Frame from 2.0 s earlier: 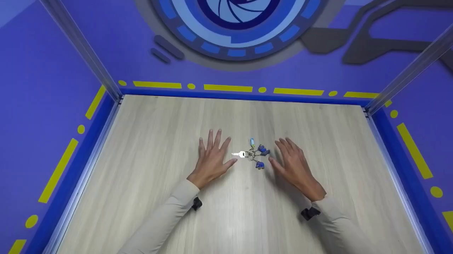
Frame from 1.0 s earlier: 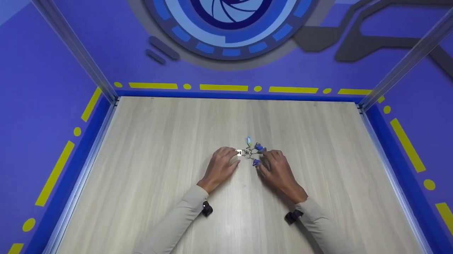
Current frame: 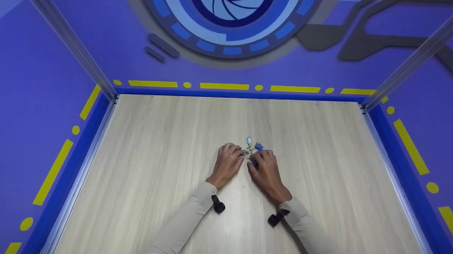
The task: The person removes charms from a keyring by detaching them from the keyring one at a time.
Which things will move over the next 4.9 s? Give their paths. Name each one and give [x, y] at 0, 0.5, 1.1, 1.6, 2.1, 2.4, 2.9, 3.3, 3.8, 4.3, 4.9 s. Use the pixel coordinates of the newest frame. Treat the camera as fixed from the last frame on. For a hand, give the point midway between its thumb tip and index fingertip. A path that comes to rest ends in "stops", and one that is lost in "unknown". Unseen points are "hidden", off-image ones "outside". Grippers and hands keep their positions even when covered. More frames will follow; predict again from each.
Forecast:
keyring with silver key and charms: [248, 152] [248, 152] [247, 153] [248, 160] [249, 163] [247, 165] [247, 168] [247, 169] [247, 173] stops
blue figure charm: [254, 162] hidden hidden hidden [253, 165] [251, 166] [252, 172] [251, 172] [253, 177] [254, 176] [250, 178]
left hand: [246, 157] [247, 157] [245, 160] [247, 161] [249, 162] [249, 162] [250, 163] [249, 163] [250, 167] stops

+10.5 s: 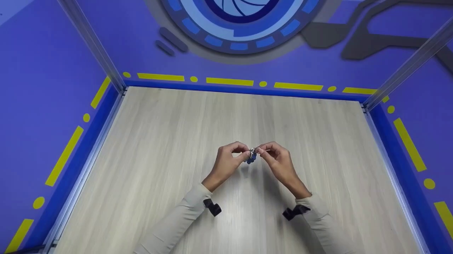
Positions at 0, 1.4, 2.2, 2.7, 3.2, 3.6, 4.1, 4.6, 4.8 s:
keyring with silver key and charms: [251, 155] [249, 160] [249, 161] [248, 164] [248, 164] [250, 162] [248, 163] stops

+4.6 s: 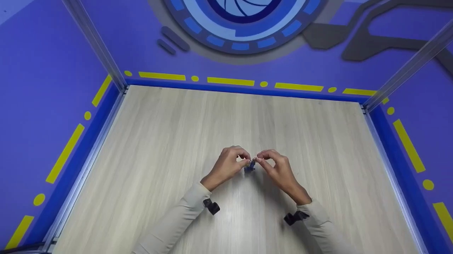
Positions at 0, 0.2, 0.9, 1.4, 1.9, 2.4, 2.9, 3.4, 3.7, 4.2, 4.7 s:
keyring with silver key and charms: [249, 164] [248, 165] [248, 163] [248, 163] [244, 162] stops
blue figure charm: [253, 164] [252, 165] [252, 163] [251, 164] [254, 162] [262, 173] [262, 167] stops
right hand: [259, 161] [260, 162] [260, 163] [260, 164] [264, 165] [271, 172] [269, 161] [265, 157] [264, 156] [261, 155] [255, 159]

